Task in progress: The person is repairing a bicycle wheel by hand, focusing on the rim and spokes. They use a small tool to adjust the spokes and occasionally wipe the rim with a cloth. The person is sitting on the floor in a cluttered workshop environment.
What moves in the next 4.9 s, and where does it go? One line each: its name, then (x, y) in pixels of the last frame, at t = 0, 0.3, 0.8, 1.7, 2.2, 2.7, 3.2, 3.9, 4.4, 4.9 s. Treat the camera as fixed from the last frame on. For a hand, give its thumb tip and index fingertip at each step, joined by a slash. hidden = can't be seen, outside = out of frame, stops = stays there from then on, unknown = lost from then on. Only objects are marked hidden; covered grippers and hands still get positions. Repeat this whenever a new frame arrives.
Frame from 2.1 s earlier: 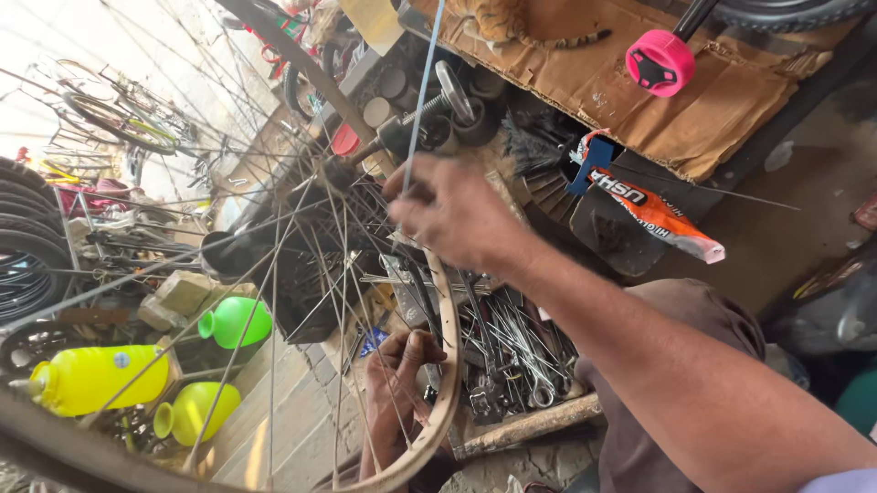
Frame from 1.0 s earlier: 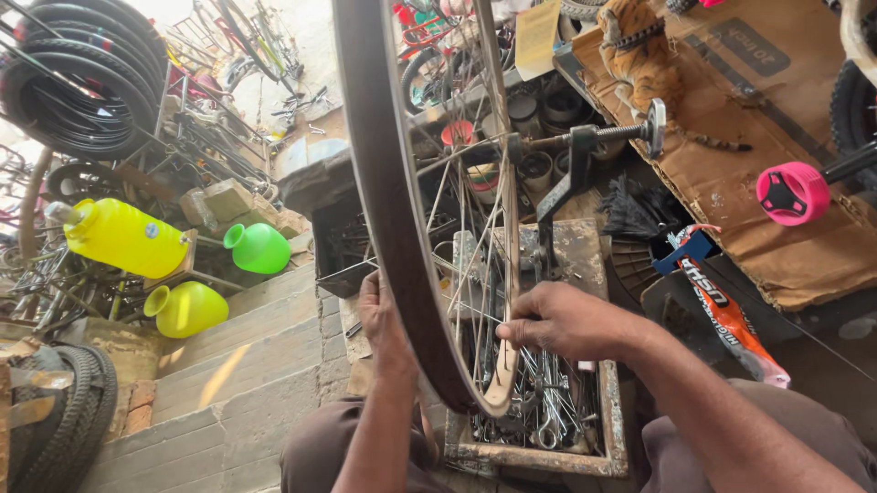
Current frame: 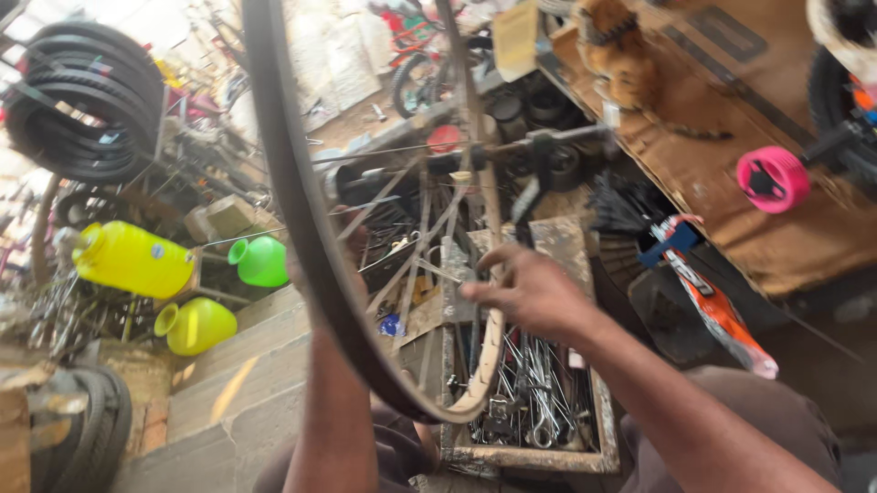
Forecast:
spoked bicycle wheel: (418, 164) (408, 154) (418, 151) (409, 156) (420, 152) (426, 154) (425, 150) (422, 152) (421, 150) (433, 154)
shiny steel spoke: (267, 233) (326, 200) (330, 181) (307, 184) (312, 181) (321, 177) (330, 171) (333, 140) (414, 171) (554, 184)
left hand: (316, 224)/(318, 213) (327, 198)/(319, 193) (325, 185)/(318, 184) (326, 181)/(314, 173) (333, 177)/(326, 173) (386, 165)/(390, 170) (393, 171)/(397, 174) (309, 131)/(293, 126) (323, 149)/(315, 147) (439, 206)/(412, 168)
right hand: (468, 290)/(491, 269) (463, 301)/(472, 305) (452, 304)/(465, 316) (449, 307)/(461, 319) (453, 307)/(465, 316) (459, 307)/(470, 315) (460, 309)/(472, 316) (459, 312)/(471, 315) (460, 307)/(472, 311) (537, 201)/(539, 177)

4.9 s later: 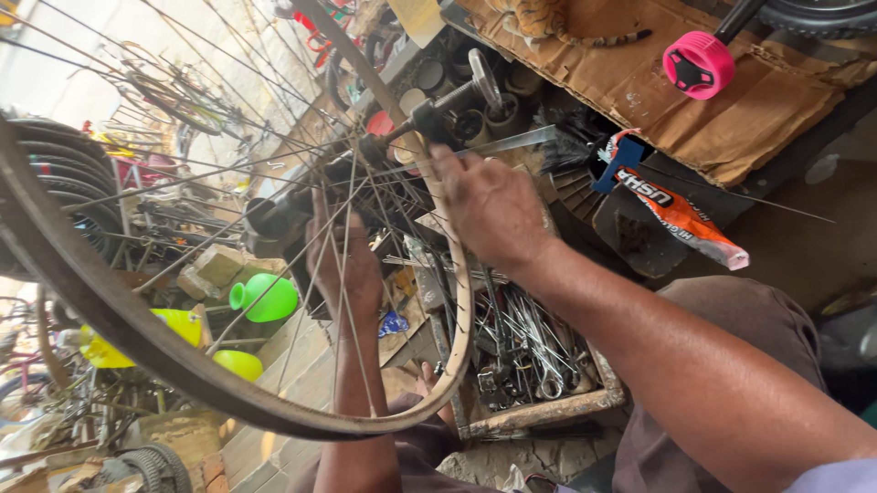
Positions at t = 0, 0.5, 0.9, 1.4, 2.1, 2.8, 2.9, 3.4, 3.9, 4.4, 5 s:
spoked bicycle wheel: (326, 171) (326, 171) (326, 171) (313, 167) (322, 167) (340, 157) (336, 154) (325, 159) stops
shiny steel spoke: (459, 153) (403, 173) (394, 228) (373, 225) (382, 222) (390, 219) (387, 220) (370, 221) (377, 234) (387, 264) (391, 272)
left hand: (353, 217)/(313, 187) (372, 222)/(344, 202) (372, 220)/(347, 210) (361, 238)/(359, 226) (364, 250)/(399, 274) (408, 265)/(417, 259) (413, 268)/(418, 260) (395, 279)/(393, 279) (393, 280)/(404, 288) (409, 272)/(432, 290) (409, 274)/(431, 292)
right hand: (445, 178)/(439, 153) (456, 180)/(457, 176) (445, 293)/(445, 283) (391, 244)/(411, 256) (423, 237)/(418, 239) (403, 248)/(419, 246) (399, 249)/(413, 252) (378, 232)/(405, 258) stops

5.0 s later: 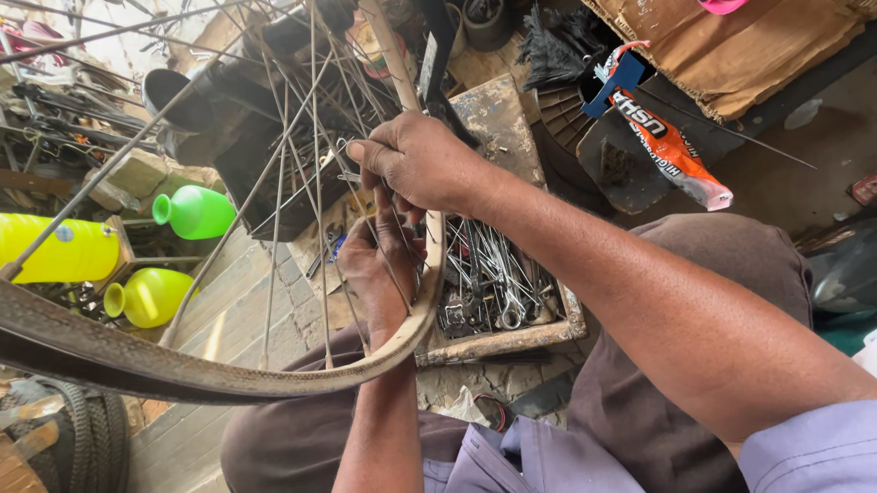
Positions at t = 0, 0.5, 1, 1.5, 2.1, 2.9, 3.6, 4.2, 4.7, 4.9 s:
spoked bicycle wheel: (281, 38) (318, 108) (302, 127) (170, 23) outside outside outside outside outside outside
shiny steel spoke: (359, 199) (336, 188) (300, 171) (236, 141) outside outside outside outside outside outside
left hand: (381, 204)/(405, 227) (343, 254)/(360, 259) (389, 280)/(390, 238) (314, 396)/(361, 337) outside outside outside outside outside outside
right hand: (352, 145)/(375, 188) (379, 139)/(395, 162) (543, 114)/(546, 102) (524, 133)/(520, 130) (574, 126)/(563, 118) unknown

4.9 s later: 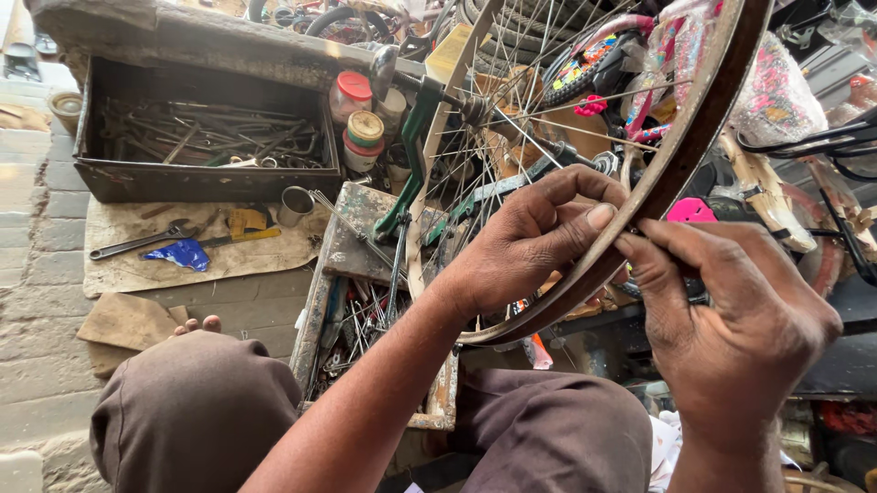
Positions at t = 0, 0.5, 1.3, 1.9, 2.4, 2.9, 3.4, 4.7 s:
shiny steel spoke: (533, 142) (537, 141) (528, 137) (529, 137) (529, 138) (528, 140) (538, 145) (549, 150)
right hand: (625, 235)/(654, 226) (625, 247)/(658, 231) (624, 238)/(647, 227) (624, 247)/(653, 231) (630, 247)/(657, 229) (635, 257)/(652, 233) (638, 251)/(654, 236) (640, 262)/(652, 242)

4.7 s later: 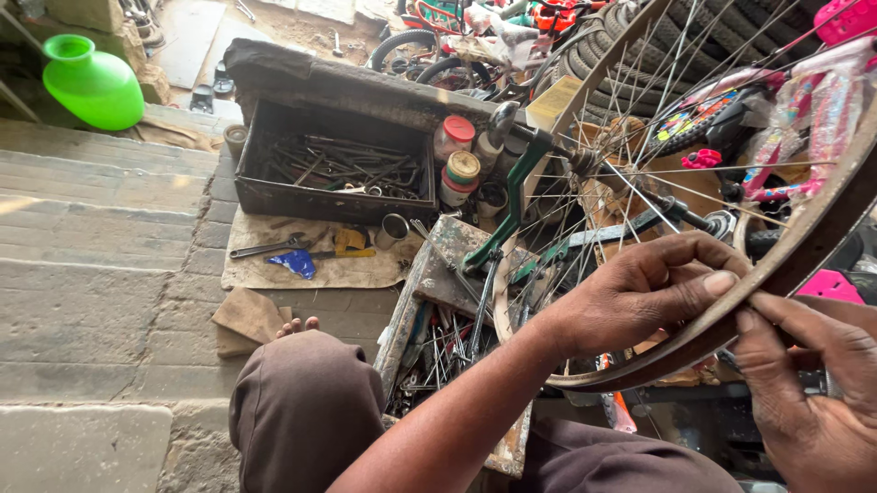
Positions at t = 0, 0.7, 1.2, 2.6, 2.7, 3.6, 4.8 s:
spoked bicycle wheel: (628, 185) (636, 191) (632, 211) (587, 319) (591, 323) (531, 326) (531, 326)
small white plastic bag: hidden hidden hidden hidden hidden (365, 472) outside
left hand: (714, 280)/(735, 277) (729, 283)/(748, 272) (711, 273)/(717, 251) (591, 293)/(596, 291) (589, 296)/(599, 292) (410, 342)/(408, 335) outside
right hand: (743, 327)/(760, 308) (754, 326)/(763, 302) (730, 368)/(732, 349) outside outside outside (391, 490)/(387, 484)

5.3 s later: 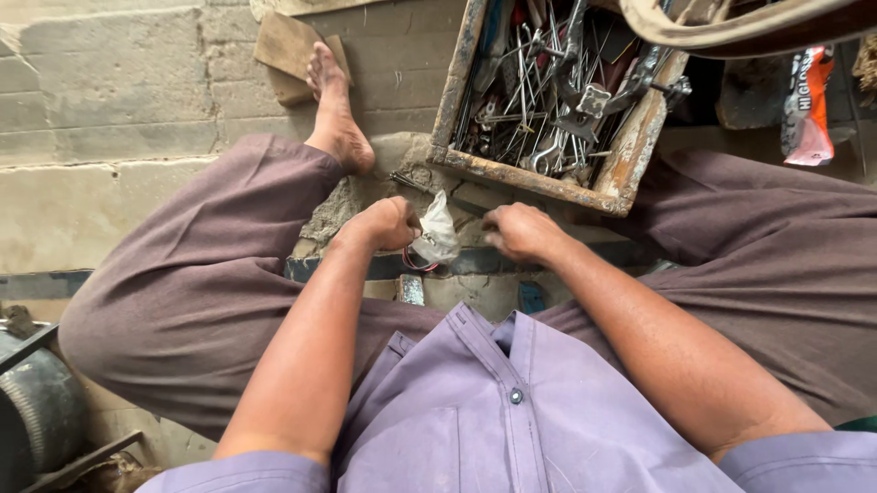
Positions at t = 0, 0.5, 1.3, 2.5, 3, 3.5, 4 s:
small white plastic bag: (436, 230) (434, 208) (452, 184) (418, 181) (410, 180) (421, 187) (425, 188)
left hand: (416, 235)/(418, 227) (407, 195)/(415, 188) (408, 196)/(412, 163) (358, 183)/(382, 164) (354, 185)/(382, 166) (367, 187)/(394, 168) (364, 187)/(393, 170)
right hand: (489, 241)/(485, 224) (448, 208)/(445, 211) (471, 200)/(454, 187) (462, 190)/(476, 160) (440, 208)/(437, 178) (445, 211)/(436, 186) (451, 209)/(444, 188)

